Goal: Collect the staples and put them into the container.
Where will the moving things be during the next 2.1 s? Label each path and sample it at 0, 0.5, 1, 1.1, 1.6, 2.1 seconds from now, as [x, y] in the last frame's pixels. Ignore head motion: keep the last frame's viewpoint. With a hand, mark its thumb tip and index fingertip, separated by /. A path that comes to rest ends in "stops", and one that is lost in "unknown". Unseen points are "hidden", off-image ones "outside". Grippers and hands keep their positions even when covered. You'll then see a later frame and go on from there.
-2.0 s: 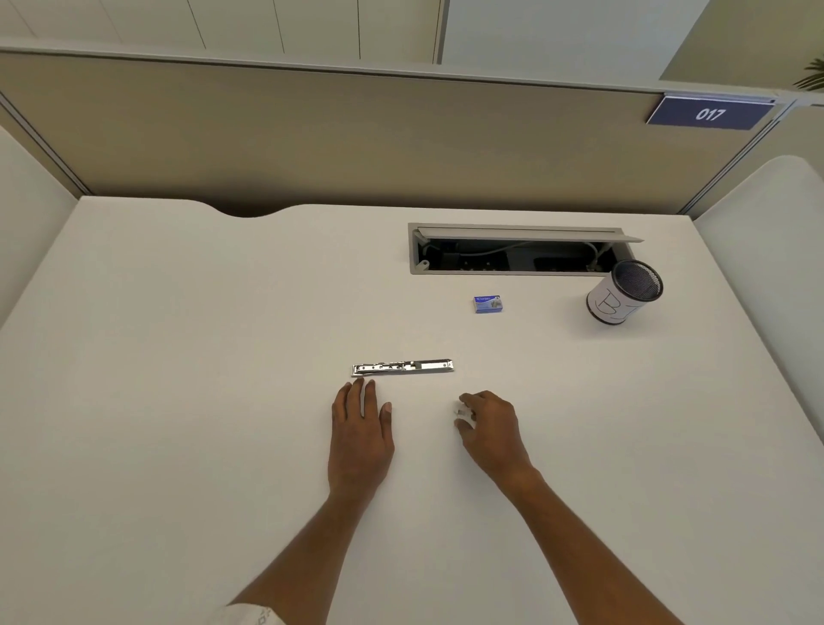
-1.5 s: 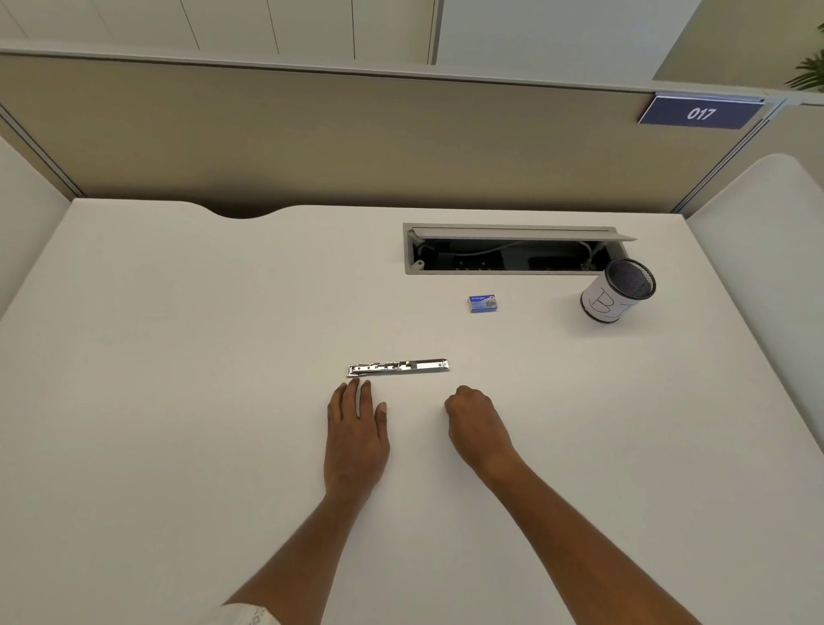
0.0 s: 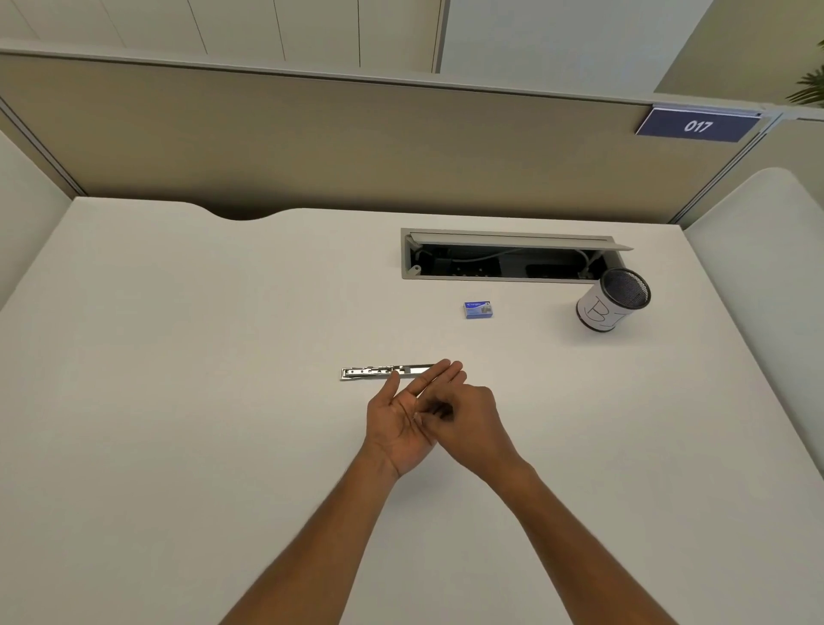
left hand: [406, 371]/[452, 374] [371, 375]/[414, 374] [367, 377]/[412, 376] [366, 378]/[412, 377] [368, 377]/[415, 379] [379, 373]/[425, 374]
right hand: [431, 412]/[419, 404] [466, 425]/[467, 408] [453, 415]/[447, 405] [452, 413]/[443, 402] [467, 418]/[457, 418] [458, 381]/[452, 386]

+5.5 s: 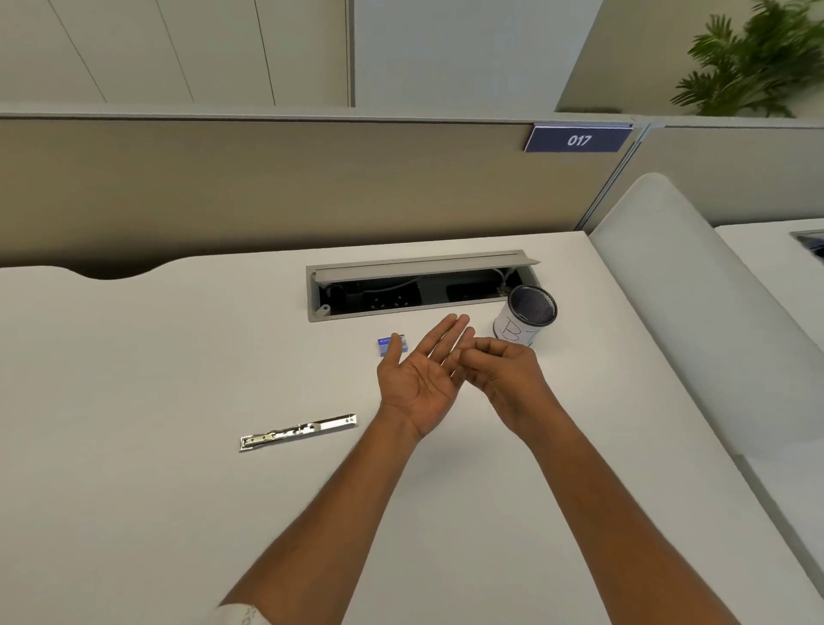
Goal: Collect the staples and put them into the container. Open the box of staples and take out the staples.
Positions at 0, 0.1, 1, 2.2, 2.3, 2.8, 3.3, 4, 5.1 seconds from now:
left hand: [405, 326]/[463, 323] [425, 308]/[486, 303] [517, 232]/[547, 244] [525, 221]/[540, 235] [522, 223]/[540, 237] [525, 249]/[544, 270] [440, 293]/[440, 297] [295, 419]/[291, 412] [342, 353]/[334, 341]

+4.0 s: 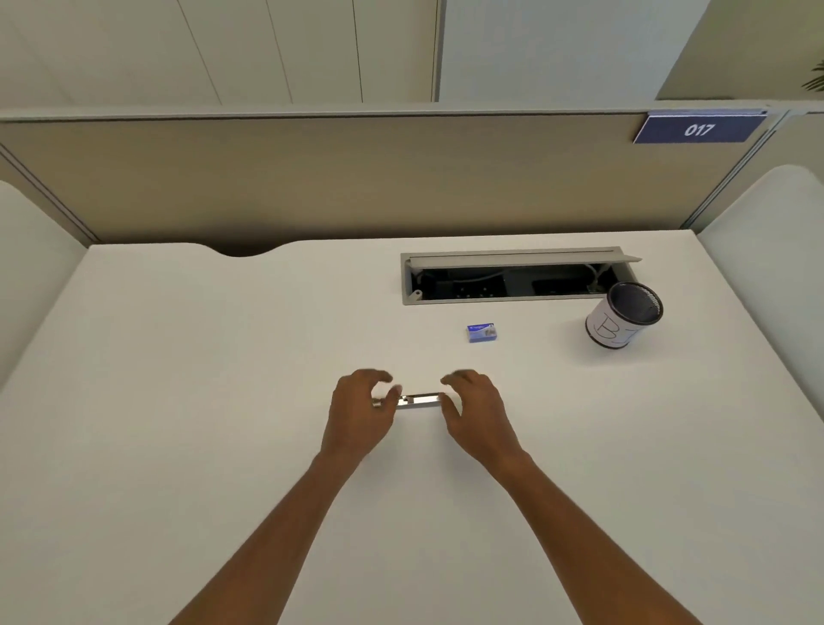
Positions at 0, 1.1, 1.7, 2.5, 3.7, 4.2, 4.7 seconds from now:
left hand: [396, 389]/[392, 382] [439, 334]/[432, 322] [468, 325]/[460, 323] [473, 330]/[470, 333] [456, 332]/[451, 335] stops
right hand: [446, 395]/[443, 379] [505, 340]/[504, 330] [497, 337]/[504, 317] [493, 340]/[496, 327] [496, 344]/[497, 327] [505, 332]/[502, 329] [494, 332]/[499, 336]

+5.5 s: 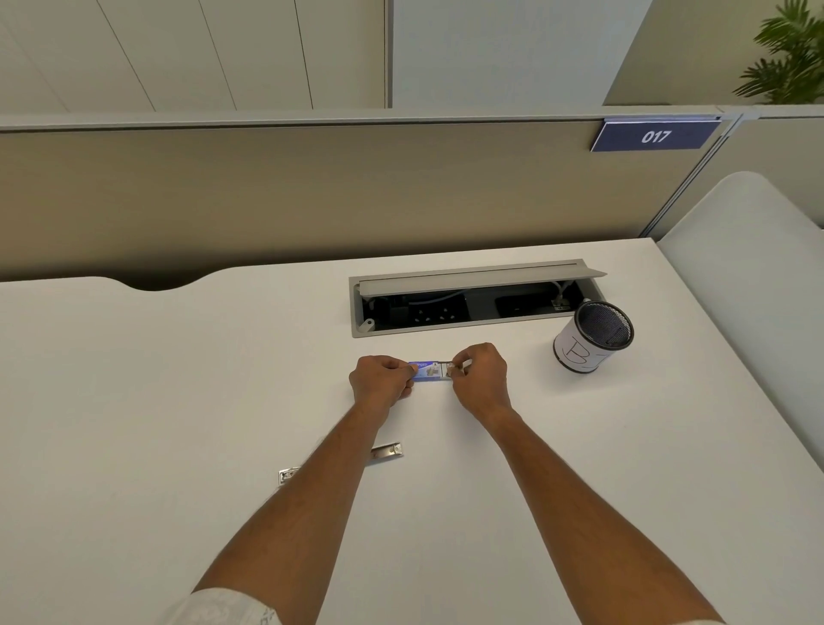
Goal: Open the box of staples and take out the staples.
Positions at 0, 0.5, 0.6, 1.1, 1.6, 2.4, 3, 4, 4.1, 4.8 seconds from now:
silver strip of staples: [466, 365] [450, 374] [454, 373] hidden hidden [438, 406] stops
right hand: [454, 367]/[459, 364] [439, 370]/[444, 365] [442, 368]/[446, 364] [481, 359]/[474, 354] [478, 372]/[474, 368] [439, 410]/[433, 399] [449, 392]/[453, 381] [458, 369]/[459, 363] [457, 371]/[457, 364] [446, 372]/[446, 366]

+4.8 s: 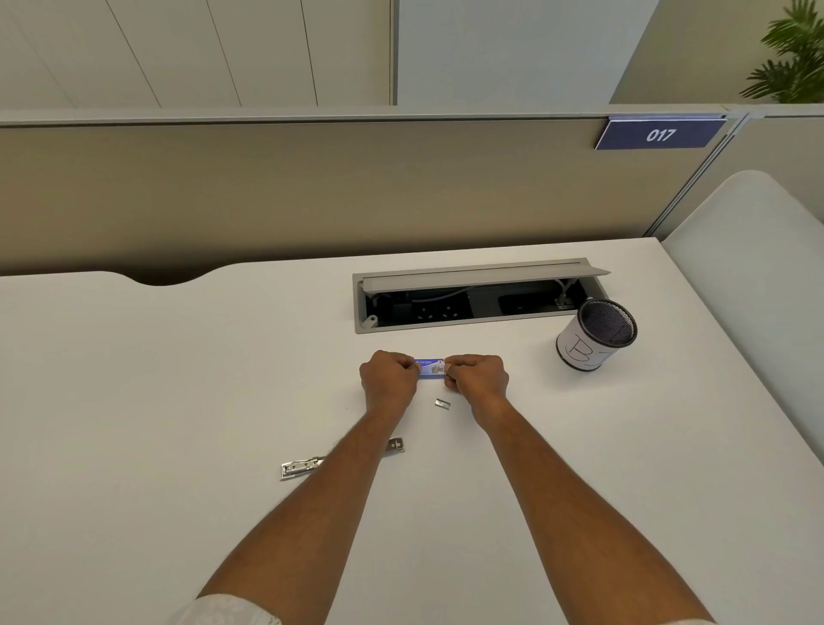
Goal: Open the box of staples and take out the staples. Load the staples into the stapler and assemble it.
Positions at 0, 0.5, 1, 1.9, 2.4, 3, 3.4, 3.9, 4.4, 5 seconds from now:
metal stapler: [310, 464] [310, 464] [310, 464] [310, 464] [310, 464] [335, 459] [337, 458] [341, 482] [287, 508] [274, 527]
silver strip of staples: [442, 403] [442, 403] [442, 403] [422, 414] [362, 443] [362, 455] [363, 451] [365, 445] [300, 478] [268, 531]
left hand: [413, 361]/[411, 362] [408, 365]/[407, 360] [402, 365]/[397, 359] [318, 417]/[316, 411] [297, 479]/[279, 452] [290, 481]/[292, 468] [294, 491]/[288, 479] [277, 512]/[278, 495] [178, 557]/[212, 504] [176, 561]/[197, 503]
right hand: [448, 368]/[448, 362] [450, 376]/[446, 362] [454, 372]/[455, 366] [428, 422]/[421, 418] [368, 452]/[361, 450] [363, 471]/[358, 468] [361, 477]/[356, 470] [371, 461]/[353, 450] [308, 508]/[292, 501] [251, 588]/[250, 561]

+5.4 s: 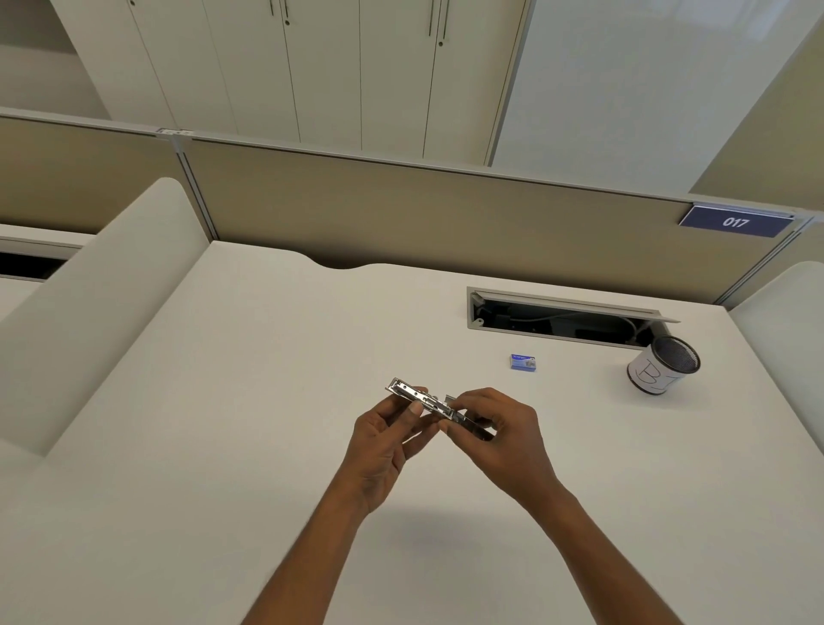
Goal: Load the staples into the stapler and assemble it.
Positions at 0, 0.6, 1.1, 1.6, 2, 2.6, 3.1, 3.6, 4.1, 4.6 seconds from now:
metal stapler: [440, 408] [447, 421] [448, 426] [449, 426] [449, 413] [445, 408] [445, 401] stops
silver strip of staples: [449, 399] hidden hidden hidden [464, 368] [474, 410] [471, 404] [468, 398] [490, 397] [493, 401]
left hand: [421, 402]/[429, 392] [423, 387]/[434, 378] [422, 390]/[436, 380] [426, 391]/[438, 379] [426, 383]/[436, 372] [422, 382]/[431, 371] [421, 375]/[430, 364] [422, 376]/[432, 364] [426, 378]/[435, 366] [429, 379]/[437, 368]
right hand: [446, 421]/[447, 408] [404, 352]/[411, 359] [406, 361]/[407, 374] [423, 368]/[425, 368] [465, 373]/[474, 373] [475, 420]/[476, 408] [441, 404]/[438, 395] [473, 404]/[466, 399] [501, 401]/[489, 395] [509, 407]/[496, 406]

